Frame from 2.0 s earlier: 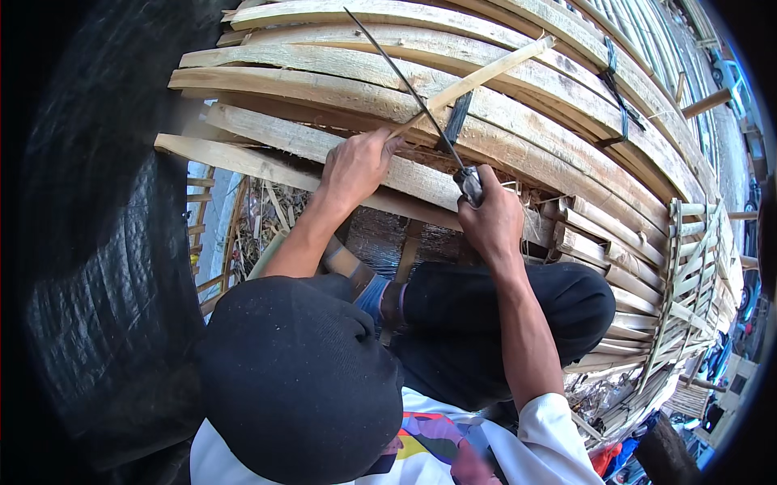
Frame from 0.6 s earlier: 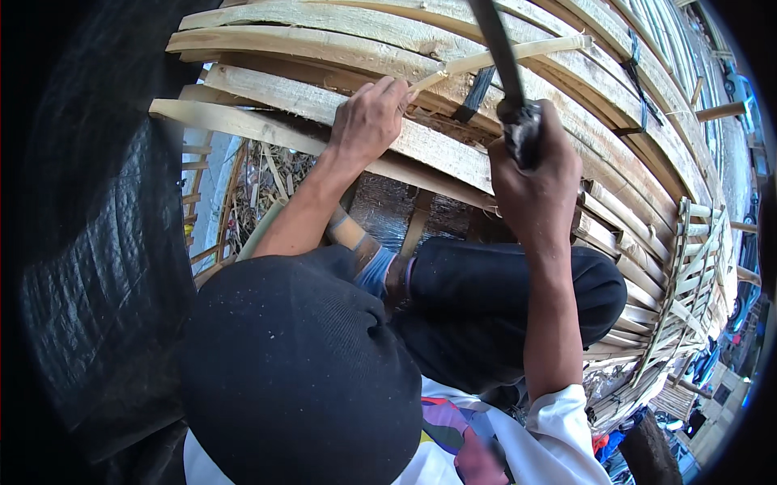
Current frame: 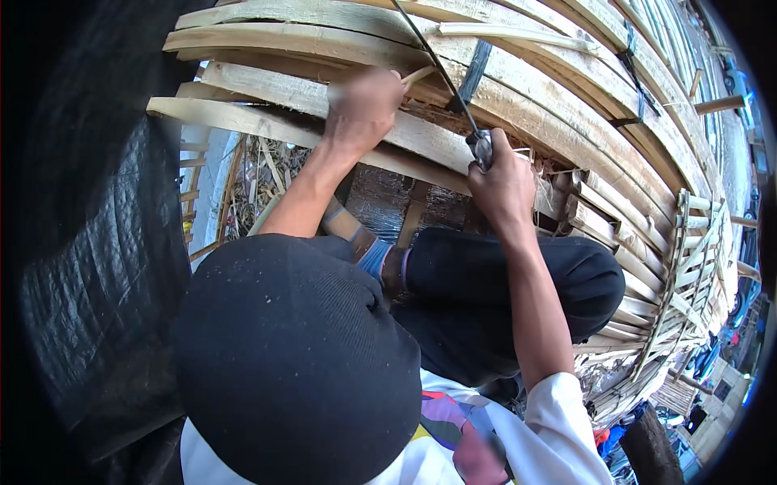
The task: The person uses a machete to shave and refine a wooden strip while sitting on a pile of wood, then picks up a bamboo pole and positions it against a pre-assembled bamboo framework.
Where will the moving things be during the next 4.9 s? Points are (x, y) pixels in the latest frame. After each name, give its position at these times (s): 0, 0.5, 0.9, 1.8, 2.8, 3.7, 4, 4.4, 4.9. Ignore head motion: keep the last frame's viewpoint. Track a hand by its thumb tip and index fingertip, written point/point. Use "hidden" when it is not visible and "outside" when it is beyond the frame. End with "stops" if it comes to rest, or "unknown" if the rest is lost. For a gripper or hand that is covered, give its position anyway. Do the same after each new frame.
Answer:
machete: (454, 91) (457, 95) (452, 98) (459, 92) (452, 87) (446, 82) (439, 63) (442, 77) (438, 74)
left hand: (406, 85)/(391, 88) (399, 92)/(392, 94) (399, 96)/(392, 94) (400, 87)/(392, 86) (399, 89)/(390, 89) (405, 97)/(393, 98) (400, 99)/(386, 100) (393, 100)/(384, 100) (389, 96)/(382, 97)
right hand: (482, 159)/(489, 141) (484, 175)/(491, 159) (480, 167)/(487, 153) (476, 154)/(485, 138) (471, 159)/(483, 143) (472, 162)/(484, 143) (460, 143)/(475, 118) (465, 153)/(478, 125) (460, 148)/(479, 122)

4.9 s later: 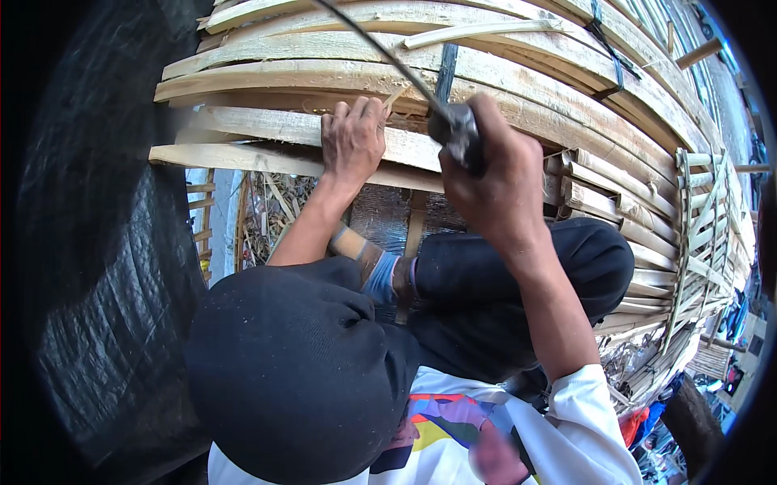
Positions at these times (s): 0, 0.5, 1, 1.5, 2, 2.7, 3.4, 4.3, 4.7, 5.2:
machete: (418, 85) (409, 89) (421, 93) (398, 93) (355, 103) (411, 110) (428, 103) (428, 111) (428, 107) (426, 97)
right hand: (450, 150)/(463, 123) (469, 162)/(476, 139) (474, 163)/(477, 141) (460, 171)/(466, 144) (440, 174)/(447, 143) (471, 185)/(477, 157) (481, 174)/(487, 153) (476, 185)/(484, 167) (480, 172)/(482, 154) (475, 171)/(482, 149)

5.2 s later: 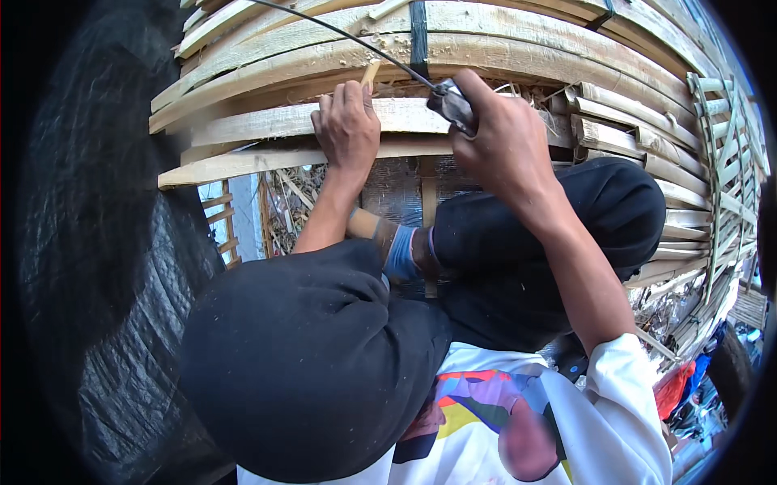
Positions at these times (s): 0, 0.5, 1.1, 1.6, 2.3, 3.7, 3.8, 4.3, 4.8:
machete: (392, 61) (370, 64) (399, 69) (401, 65) (417, 72) (374, 43) (373, 40) (386, 40) (426, 50)
right hand: (466, 125)/(466, 100) (439, 125)/(438, 97) (473, 132)/(472, 109) (474, 127)/(476, 105) (481, 150)/(482, 137) (452, 120)/(458, 98) (451, 119)/(455, 94) (437, 115)/(441, 89) (467, 137)/(474, 113)

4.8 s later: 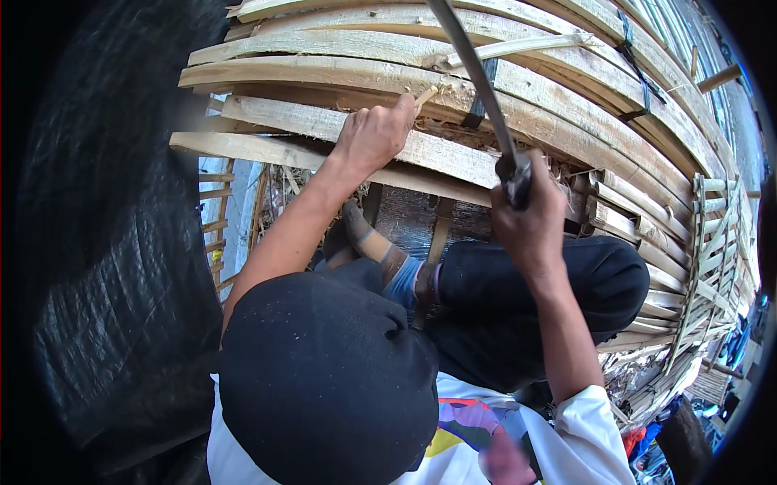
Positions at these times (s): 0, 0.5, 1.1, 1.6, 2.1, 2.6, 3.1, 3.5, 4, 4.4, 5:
machete: (489, 103) (473, 115) (469, 105) (477, 104) (478, 119) (465, 120) (455, 110) (452, 112) (465, 114) (475, 111) (451, 115)
thin pale bamboo strip: (421, 99) (428, 96) (425, 98) (416, 99) (423, 99) (418, 97) (403, 88) stops
left hand: (414, 111)/(403, 110) (415, 110)/(404, 108) (412, 109)/(403, 108) (408, 112)/(397, 112) (411, 114)/(399, 111) (409, 106)/(398, 105) (395, 99)/(382, 100) stops

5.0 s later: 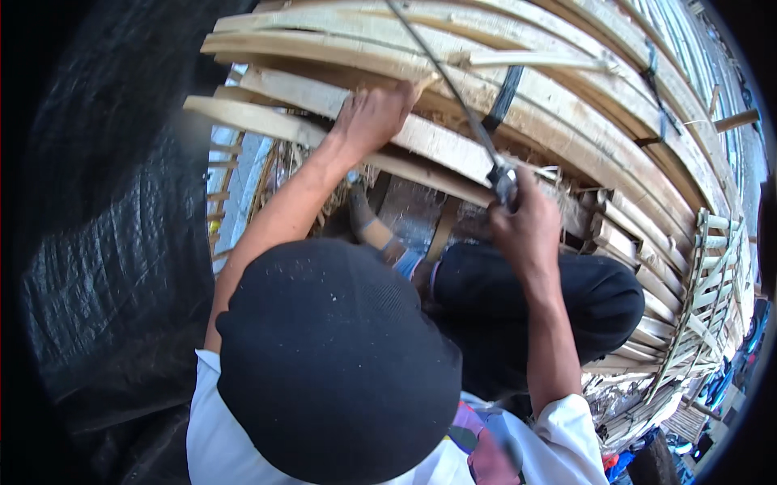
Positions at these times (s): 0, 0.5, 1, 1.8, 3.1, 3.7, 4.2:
machete: (467, 113) (485, 109) (466, 113) (464, 113) (514, 68) (502, 72) (514, 79)
thin pale bamboo strip: (422, 85) (417, 81) (419, 84) (422, 84) (433, 102) (464, 127) (483, 147)
left hand: (410, 93)/(400, 92) (407, 94)/(396, 93) (411, 92)/(399, 89) (413, 95)/(403, 93) (422, 94)/(426, 137) (455, 116)/(454, 156) (473, 139)/(465, 175)
right hand: (503, 199)/(513, 183) (500, 197)/(510, 177) (499, 200)/(510, 184) (501, 199)/(511, 185) (528, 130)/(551, 119) (519, 133)/(535, 117) (500, 142)/(504, 125)

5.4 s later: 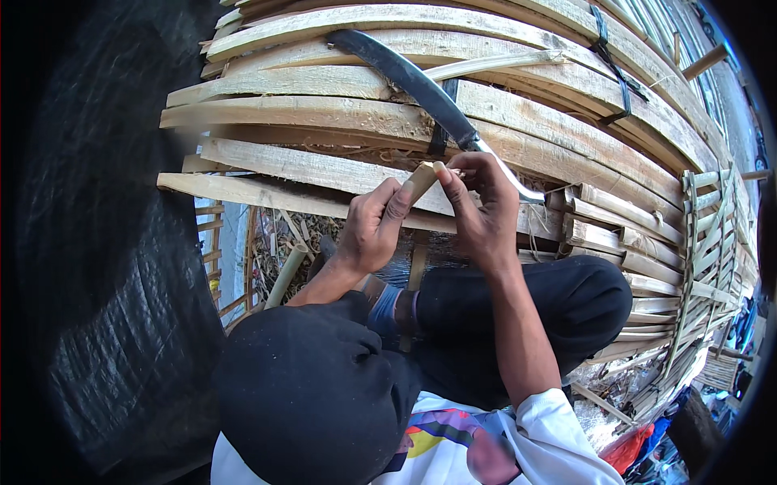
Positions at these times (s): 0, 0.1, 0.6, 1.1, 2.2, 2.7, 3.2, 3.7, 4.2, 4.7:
machete: (442, 109) (442, 109) (442, 109) (429, 94) (375, 128) (388, 131) (387, 131) (374, 137) (370, 144) (367, 148)
thin pale bamboo strip: (416, 184) (419, 187) (414, 182) (341, 142) (362, 149) (361, 152) stops
left hand: (408, 188)/(398, 209) (406, 192)/(398, 214) (407, 190)/(400, 205) (351, 146)/(349, 140) (364, 162)/(358, 149) (363, 164)/(357, 149) stops
right hand: (439, 173)/(451, 171) (440, 175)/(449, 176) (435, 176)/(447, 181) (474, 172)/(497, 138) (421, 242)/(431, 230) (419, 242)/(427, 228) (414, 244)/(423, 232) (403, 249)/(410, 234) (411, 247)/(416, 233) (410, 251)/(418, 241)

